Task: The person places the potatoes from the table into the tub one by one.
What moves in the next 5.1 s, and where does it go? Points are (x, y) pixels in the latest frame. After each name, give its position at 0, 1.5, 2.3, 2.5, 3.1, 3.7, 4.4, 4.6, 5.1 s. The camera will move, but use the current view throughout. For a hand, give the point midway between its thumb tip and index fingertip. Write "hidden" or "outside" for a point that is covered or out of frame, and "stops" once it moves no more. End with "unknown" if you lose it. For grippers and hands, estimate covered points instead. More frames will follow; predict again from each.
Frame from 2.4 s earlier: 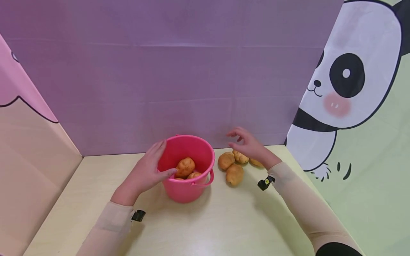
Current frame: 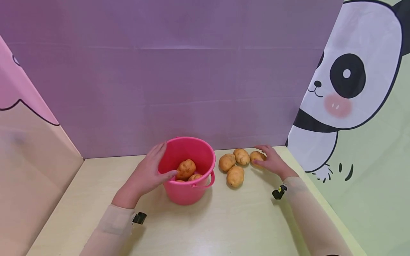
oval yellow potato: (258, 159) (257, 158) (259, 157) (258, 156) (254, 150) (246, 146) (235, 143) (232, 142) (222, 141)
right hand: (247, 154) (246, 156) (247, 154) (247, 154) (243, 149) (234, 145) (223, 143) (220, 142) (210, 141)

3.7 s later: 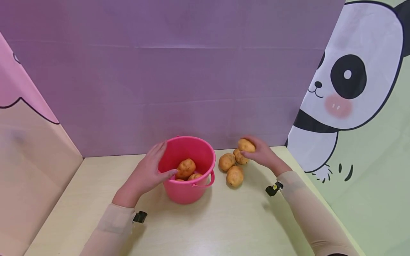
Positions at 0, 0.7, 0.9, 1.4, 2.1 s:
oval yellow potato: (247, 146) (236, 142) (233, 142) (223, 140) (207, 143)
right hand: (234, 145) (224, 142) (220, 142) (210, 141) (195, 144)

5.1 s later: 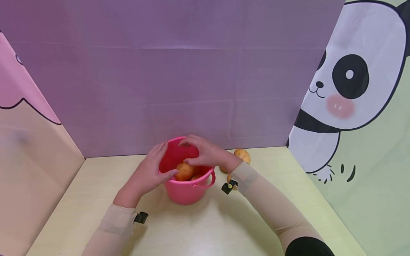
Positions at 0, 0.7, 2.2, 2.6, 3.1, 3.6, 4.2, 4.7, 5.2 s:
plump yellow potato: (233, 177) (233, 177) (233, 177) (233, 177) (236, 179) (236, 180) (237, 178) (237, 169) (234, 162)
right hand: (178, 154) (202, 145) (227, 169) (226, 173) (224, 177) (223, 179) (223, 177) (224, 168) (220, 162)

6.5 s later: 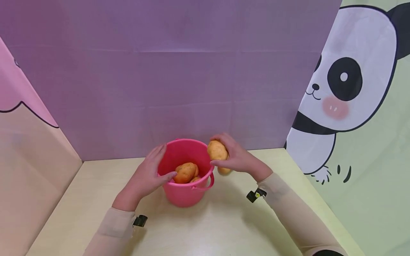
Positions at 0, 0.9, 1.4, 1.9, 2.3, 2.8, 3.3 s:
plump yellow potato: (217, 151) (204, 150) (196, 149) (189, 149) (183, 150) (177, 152) (176, 153)
right hand: (205, 152) (192, 151) (185, 149) (177, 150) (172, 152) (166, 153) (165, 154)

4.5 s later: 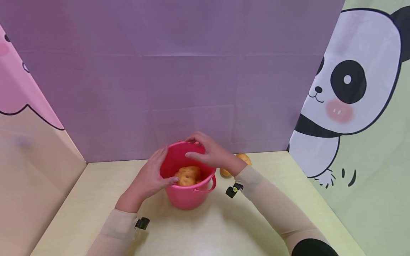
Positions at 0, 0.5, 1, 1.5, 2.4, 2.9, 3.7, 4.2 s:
right hand: (181, 150) (208, 148) (223, 149) (231, 149) (235, 156) (233, 157) (235, 157) (236, 155)

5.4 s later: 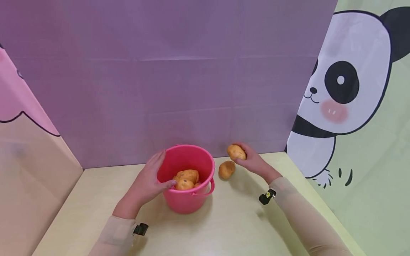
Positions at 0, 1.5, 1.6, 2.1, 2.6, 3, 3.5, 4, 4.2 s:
speckled yellow potato: (236, 153) (214, 141) (212, 141) (200, 144) (190, 147) (184, 148) (178, 149) stops
right hand: (226, 151) (204, 141) (202, 141) (192, 143) (181, 147) (175, 149) (170, 149) stops

